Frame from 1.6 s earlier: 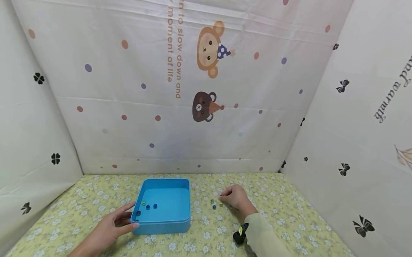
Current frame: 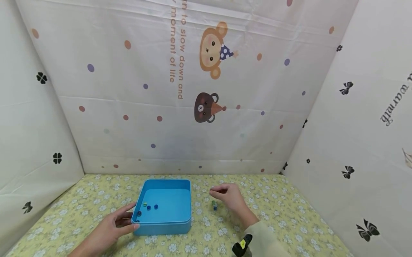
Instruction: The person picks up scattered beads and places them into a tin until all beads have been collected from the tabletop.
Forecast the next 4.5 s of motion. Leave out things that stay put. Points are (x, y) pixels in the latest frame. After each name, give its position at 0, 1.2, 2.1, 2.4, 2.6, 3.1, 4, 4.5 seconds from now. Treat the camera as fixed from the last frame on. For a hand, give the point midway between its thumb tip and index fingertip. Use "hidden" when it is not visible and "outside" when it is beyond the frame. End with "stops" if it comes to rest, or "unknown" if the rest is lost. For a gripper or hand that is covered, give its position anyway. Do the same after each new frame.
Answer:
dark brown glass bead: (210, 191) (182, 191) (165, 191) (161, 192) (161, 193) (159, 197) (159, 202) hidden
right hand: (210, 194) (181, 194) (164, 195) (160, 196) (159, 197) (157, 201) stops

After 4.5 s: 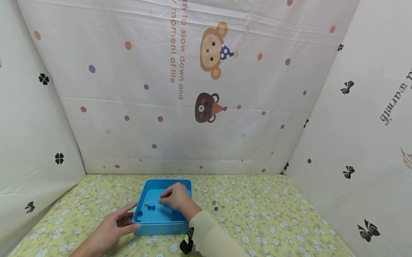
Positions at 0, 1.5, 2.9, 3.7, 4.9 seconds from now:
yellow-green glass bead: (223, 206) (223, 206) (223, 206) (223, 206) (217, 199)
right hand: (159, 202) (200, 192) (222, 205) (223, 209) (216, 203)

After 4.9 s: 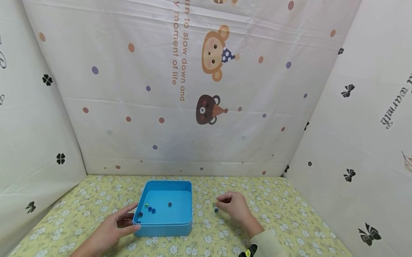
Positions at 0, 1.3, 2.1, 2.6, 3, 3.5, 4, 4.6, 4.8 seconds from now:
yellow-green glass bead: (217, 201) (187, 193) (175, 193) (168, 191) (162, 194) (159, 197) (159, 201) (159, 207) (156, 208)
right hand: (216, 204) (187, 196) (174, 196) (167, 195) (161, 197) (158, 201) stops

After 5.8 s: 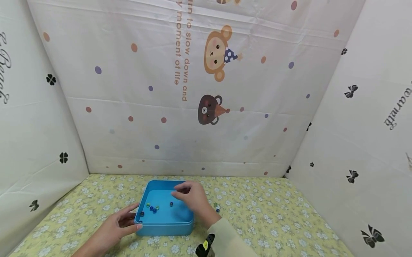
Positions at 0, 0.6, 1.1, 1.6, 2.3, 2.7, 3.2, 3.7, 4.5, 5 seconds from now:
right hand: (172, 194) (193, 192) (209, 196) (216, 204) (217, 213) stops

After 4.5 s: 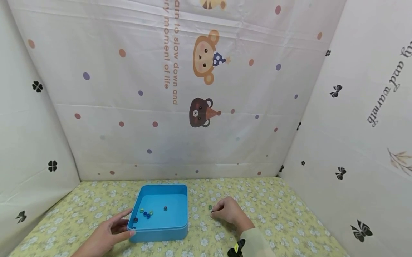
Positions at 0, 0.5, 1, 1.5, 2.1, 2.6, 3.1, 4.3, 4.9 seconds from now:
blue glass bead: (212, 212) (212, 212) (211, 212) (203, 209) (189, 201) (176, 199) (168, 197) (156, 199) (156, 204)
right hand: (212, 218) (212, 217) (211, 217) (203, 214) (189, 205) (174, 202) (166, 200) (154, 203) (154, 208)

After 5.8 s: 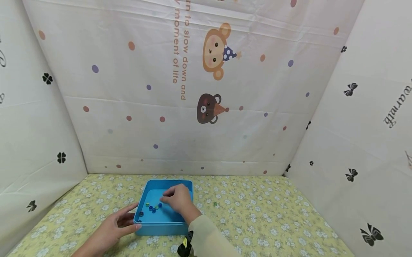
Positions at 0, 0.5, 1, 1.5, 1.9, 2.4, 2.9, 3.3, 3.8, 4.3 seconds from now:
right hand: (161, 200) (167, 192) (187, 189) (204, 193) (212, 196) (215, 202) (215, 205) stops

